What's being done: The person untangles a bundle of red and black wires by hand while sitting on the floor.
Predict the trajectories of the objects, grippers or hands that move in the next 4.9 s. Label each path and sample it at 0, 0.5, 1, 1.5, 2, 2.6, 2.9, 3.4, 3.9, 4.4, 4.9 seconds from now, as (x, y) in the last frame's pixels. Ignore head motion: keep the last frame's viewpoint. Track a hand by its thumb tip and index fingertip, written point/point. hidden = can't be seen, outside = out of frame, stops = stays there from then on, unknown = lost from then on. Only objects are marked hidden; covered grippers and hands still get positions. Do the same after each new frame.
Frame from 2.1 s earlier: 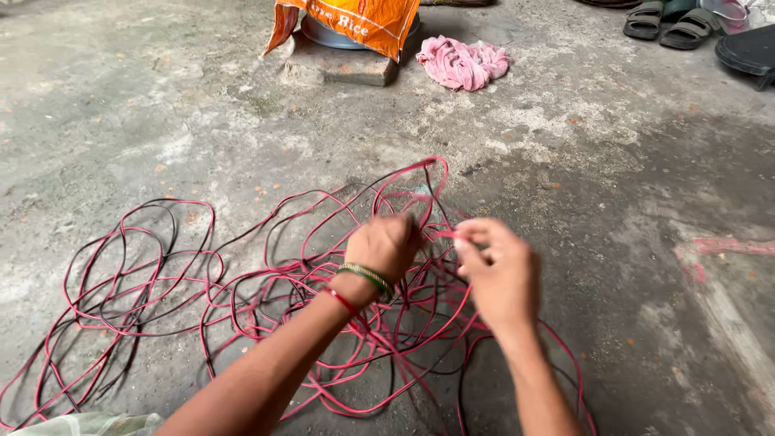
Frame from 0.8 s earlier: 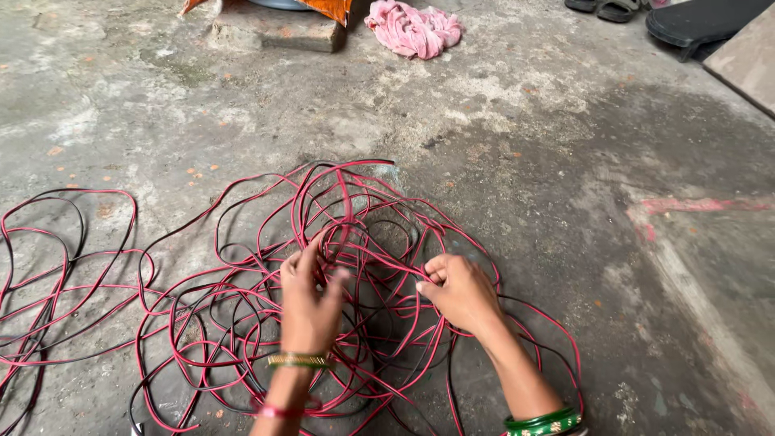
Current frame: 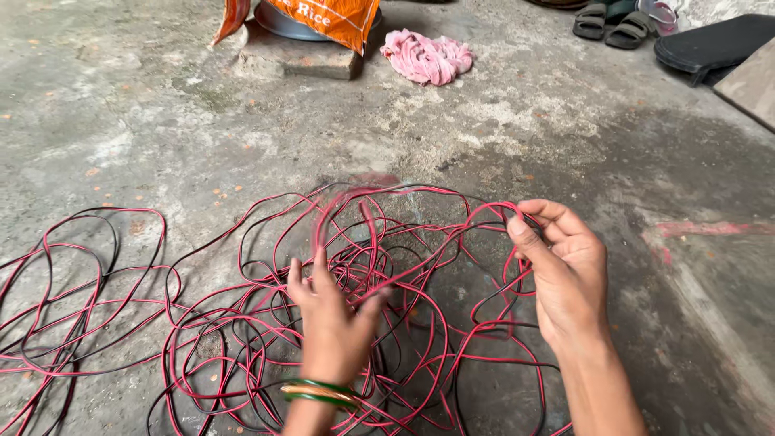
tangled red and black wires: (345, 297) (352, 308) (352, 299) (338, 328) (359, 316) (373, 336) (371, 367) (345, 347) (328, 373) (306, 401) (333, 339)
left hand: (384, 292)/(314, 249) (426, 269)/(418, 254) (459, 305)/(454, 305) (431, 238)/(421, 228) (388, 210)/(396, 231) (408, 205)/(431, 218) (418, 222)/(442, 236) (337, 267)/(345, 293) (304, 192)/(365, 197) (423, 224)/(419, 127) (282, 166)/(294, 175)
right hand: (512, 225)/(521, 206) (531, 223)/(516, 210) (498, 239)/(483, 211) (476, 291)/(452, 276) (503, 256)/(521, 216) (588, 218)/(593, 191) (496, 242)/(509, 251) outside/(732, 158) (670, 54)/(616, 117) (425, 141)/(390, 166) (562, 108)/(551, 101)

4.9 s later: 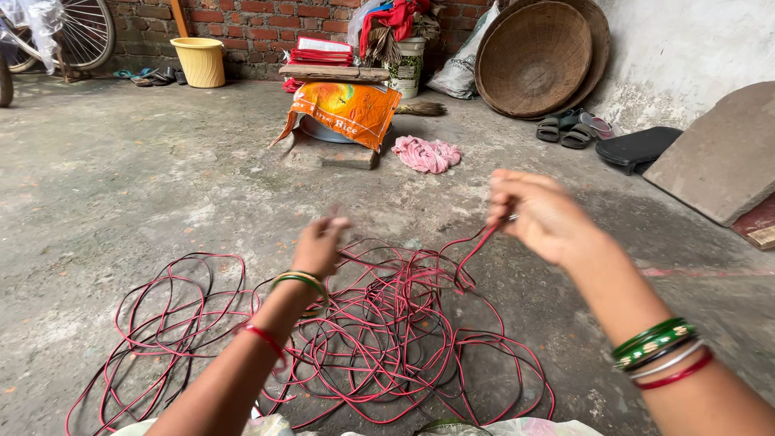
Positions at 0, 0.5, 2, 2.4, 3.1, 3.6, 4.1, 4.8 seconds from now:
tangled red and black wires: (375, 327) (376, 338) (359, 335) (348, 340) (362, 334) (354, 341) (343, 332) (354, 330)
left hand: (343, 221)/(346, 229) (446, 320)/(442, 268) (354, 294)/(335, 268) (423, 302)/(418, 294) (366, 137)/(374, 141) (424, 252)/(417, 235) (320, 131)/(342, 135) (362, 301)/(357, 268)
right hand: (496, 185)/(492, 182) (465, 169)/(450, 173) (377, 191)/(368, 187) (364, 197)/(355, 197) (397, 295)/(398, 291) (419, 157)/(414, 171) (368, 245)/(358, 251) (344, 240)/(351, 239)

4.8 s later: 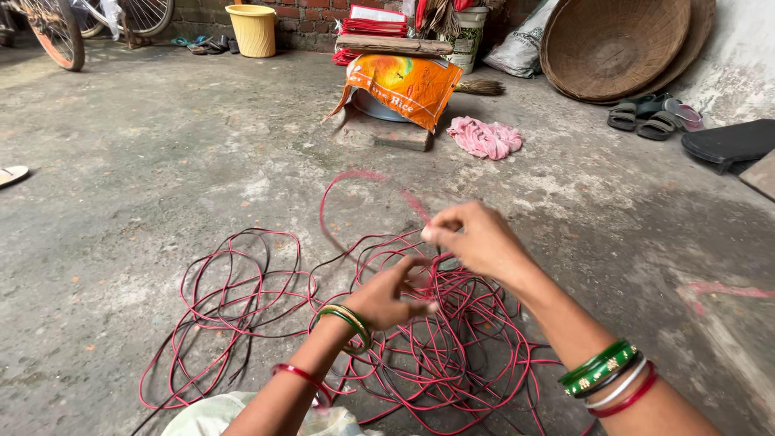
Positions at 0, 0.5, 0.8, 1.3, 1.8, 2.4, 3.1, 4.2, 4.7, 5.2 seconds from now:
tangled red and black wires: (424, 327) (405, 321) (415, 318) (418, 325) (415, 325) (410, 315) (401, 304) (414, 297) (438, 317) (451, 309)
left hand: (433, 298)/(427, 261) (307, 189)/(323, 197) (368, 212)/(397, 239) (334, 181)/(365, 183) (374, 178)/(384, 167) (407, 224)/(416, 193) (377, 226)/(364, 233) (428, 170)/(442, 183) (492, 224)/(496, 249) (500, 167)/(516, 176)
right hand: (422, 233)/(427, 232) (455, 239)/(486, 254) (449, 217)/(449, 229) (428, 199)/(435, 219) (397, 198)/(410, 225) (438, 150)/(425, 188) (446, 198)/(457, 139) (435, 210)/(445, 183) (499, 211)/(486, 217) (496, 235)/(481, 253)

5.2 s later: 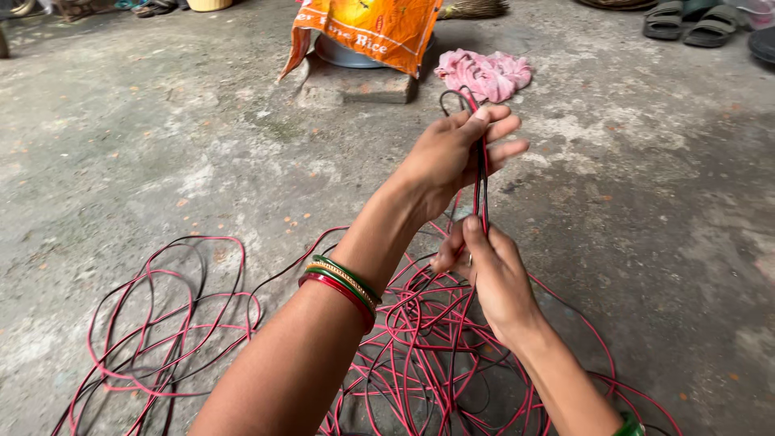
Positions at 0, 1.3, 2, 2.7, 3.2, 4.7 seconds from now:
tangled red and black wires: (418, 333) (403, 329) (407, 317) (408, 313) (396, 321) (323, 352)
left hand: (477, 110)/(502, 121) (460, 261)/(461, 279) (439, 110)/(453, 139) (463, 96)/(477, 113) (427, 219)/(446, 214) (282, 314)/(253, 315)
right hand: (475, 219)/(456, 246) (531, 134)/(516, 151) (463, 148)/(441, 148) (479, 170)/(421, 190) (471, 133)/(450, 145) (275, 200)/(266, 219)

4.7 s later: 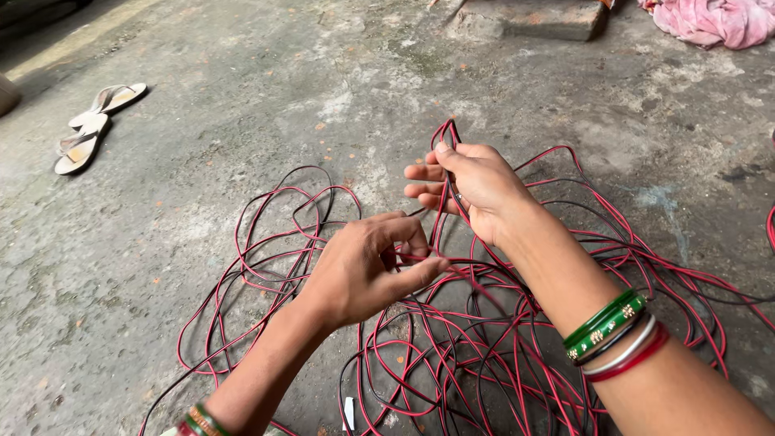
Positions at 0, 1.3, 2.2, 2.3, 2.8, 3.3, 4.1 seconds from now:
tangled red and black wires: (466, 321) (486, 306) (468, 329) (468, 339) (483, 326) (501, 310) (520, 331)
left hand: (439, 269)/(408, 261) (395, 201)/(386, 228) (512, 155)/(516, 175) (501, 103)/(505, 128) (532, 179)/(523, 185) (489, 229)/(478, 211) (538, 337)/(542, 332)
right hand: (444, 141)/(428, 160) outside/(505, 13) outside/(448, 67) (523, 40)/(444, 107) (537, 67)/(525, 90) (576, 48)/(568, 65) (565, 54)/(552, 87)

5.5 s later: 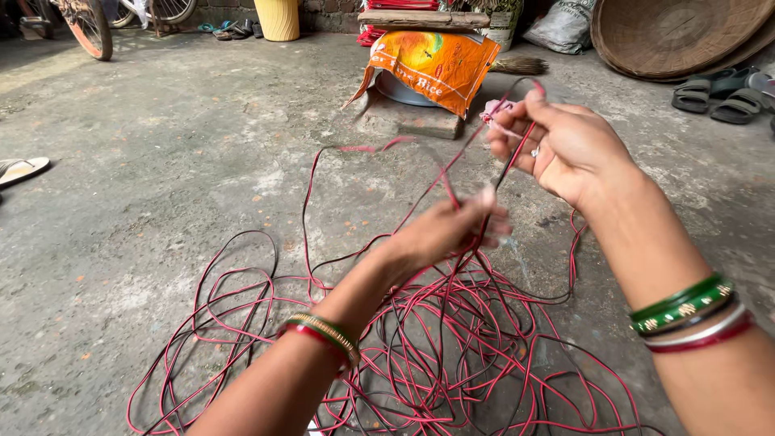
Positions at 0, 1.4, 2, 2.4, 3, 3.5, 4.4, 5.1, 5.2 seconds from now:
tangled red and black wires: (430, 333) (435, 325) (430, 314) (427, 318) (428, 318) (434, 324) stops
left hand: (490, 194)/(509, 214) (499, 207)/(486, 207) (434, 229)/(457, 219) (465, 262)/(498, 210) (487, 152)/(491, 163) (511, 189)/(513, 198) (504, 220)/(509, 234) (499, 191)/(505, 192) (530, 207)/(529, 215)
right hand: (538, 91)/(519, 112) (527, 114)/(501, 130) (495, 204)/(483, 220) (476, 182)/(466, 160) (527, 121)/(523, 121) (551, 74)/(537, 84) (524, 143)/(507, 159) (512, 114)/(491, 128) (523, 97)/(501, 107)

